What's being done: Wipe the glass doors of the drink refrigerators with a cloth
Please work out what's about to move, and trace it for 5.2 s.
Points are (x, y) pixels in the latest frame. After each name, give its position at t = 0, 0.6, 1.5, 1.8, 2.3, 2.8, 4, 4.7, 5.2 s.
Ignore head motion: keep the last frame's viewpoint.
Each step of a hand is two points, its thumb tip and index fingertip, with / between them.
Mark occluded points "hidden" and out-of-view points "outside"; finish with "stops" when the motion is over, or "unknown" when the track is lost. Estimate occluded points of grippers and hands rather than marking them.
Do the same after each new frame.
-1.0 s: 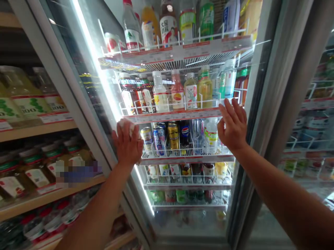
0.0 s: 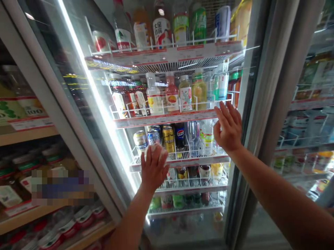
small beige cleaning cloth: (156, 151) (177, 146) (166, 150) (152, 159) (176, 151) (201, 158) (173, 133) (188, 135) (166, 151)
left hand: (165, 161)/(163, 150) (185, 172)/(180, 152) (138, 167)/(130, 159) stops
right hand: (219, 123)/(217, 107) (183, 161)/(178, 149) (168, 162)/(160, 152) (156, 170)/(146, 161) (178, 164)/(170, 153) (204, 163)/(201, 152) (178, 146)/(168, 132) (192, 143)/(186, 129) (173, 162)/(163, 151)

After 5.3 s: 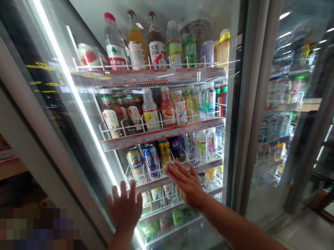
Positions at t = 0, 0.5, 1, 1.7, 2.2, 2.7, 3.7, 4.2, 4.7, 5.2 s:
small beige cleaning cloth: (170, 169) (163, 157) (147, 138) (111, 166) (121, 128) (160, 113) (192, 144) (203, 153) (182, 162) (162, 182)
right hand: (179, 177)/(169, 168) (174, 167)/(163, 156) (157, 156)/(143, 143) (125, 169)/(105, 164) (138, 145)/(118, 136) (167, 134)/(153, 122) (203, 148)/(194, 141) (207, 164)/(200, 158) (189, 176)/(181, 168) (172, 192)/(159, 186)

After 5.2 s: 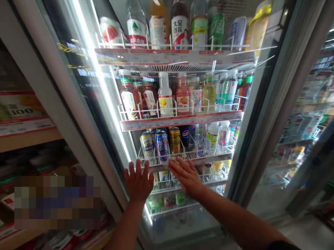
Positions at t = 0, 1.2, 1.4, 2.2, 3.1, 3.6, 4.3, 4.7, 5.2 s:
small beige cleaning cloth: (172, 165) (230, 155) (236, 150) (221, 145) (164, 145) (153, 152) (195, 130) (229, 117) (248, 88)
right hand: (180, 175)/(169, 168) (231, 157)/(237, 147) (234, 157)/(240, 147) (220, 151)/(223, 140) (170, 162)/(160, 151) (163, 162)/(151, 153) (196, 141)/(197, 128) (227, 126)/(233, 109) (243, 104)/(250, 84)

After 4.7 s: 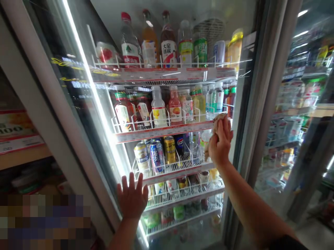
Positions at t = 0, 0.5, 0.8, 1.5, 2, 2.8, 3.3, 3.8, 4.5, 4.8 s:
small beige cleaning cloth: (218, 125) (232, 99) (207, 108) (140, 164) (127, 149) (136, 111) (187, 80) (235, 91) (154, 146) (145, 167)
right hand: (217, 134)/(220, 118) (229, 112)/(233, 95) (210, 119)/(208, 100) (151, 174)/(138, 167) (140, 162)/(125, 154) (150, 130)/(133, 118) (191, 99)/(184, 77) (235, 101)/(234, 85) (166, 159)/(152, 152) (155, 183)/(143, 175)

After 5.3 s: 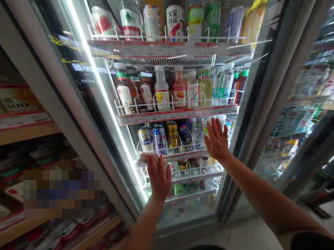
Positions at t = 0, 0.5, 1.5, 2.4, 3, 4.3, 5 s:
small beige cleaning cloth: (148, 160) (153, 151) (165, 154) (180, 160) (173, 162) (185, 179) (182, 185)
left hand: (169, 167)/(162, 157) (162, 160)/(158, 151) (171, 161)/(170, 151) (180, 168)/(186, 158) (176, 171)/(181, 161) (192, 180)/(202, 172) (192, 185)/(202, 177)
right hand: (200, 141)/(198, 127) (207, 142)/(211, 131) (211, 156)/(217, 146) (212, 158)/(214, 148) (213, 158)/(216, 148) stops

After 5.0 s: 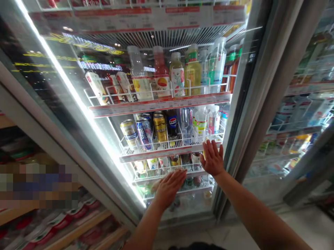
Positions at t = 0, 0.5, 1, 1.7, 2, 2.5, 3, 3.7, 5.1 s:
small beige cleaning cloth: (163, 183) (124, 167) (145, 164) (166, 182) (118, 160) (148, 182) (167, 181) (175, 176) (167, 177)
left hand: (176, 183)/(186, 176) (137, 171)/(129, 161) (146, 172)/(150, 163) (180, 181)/(189, 174) (128, 168)/(127, 157) (156, 182)/(163, 173) (178, 182)/(190, 176) (186, 176)/(196, 168) (179, 176)/(184, 166)

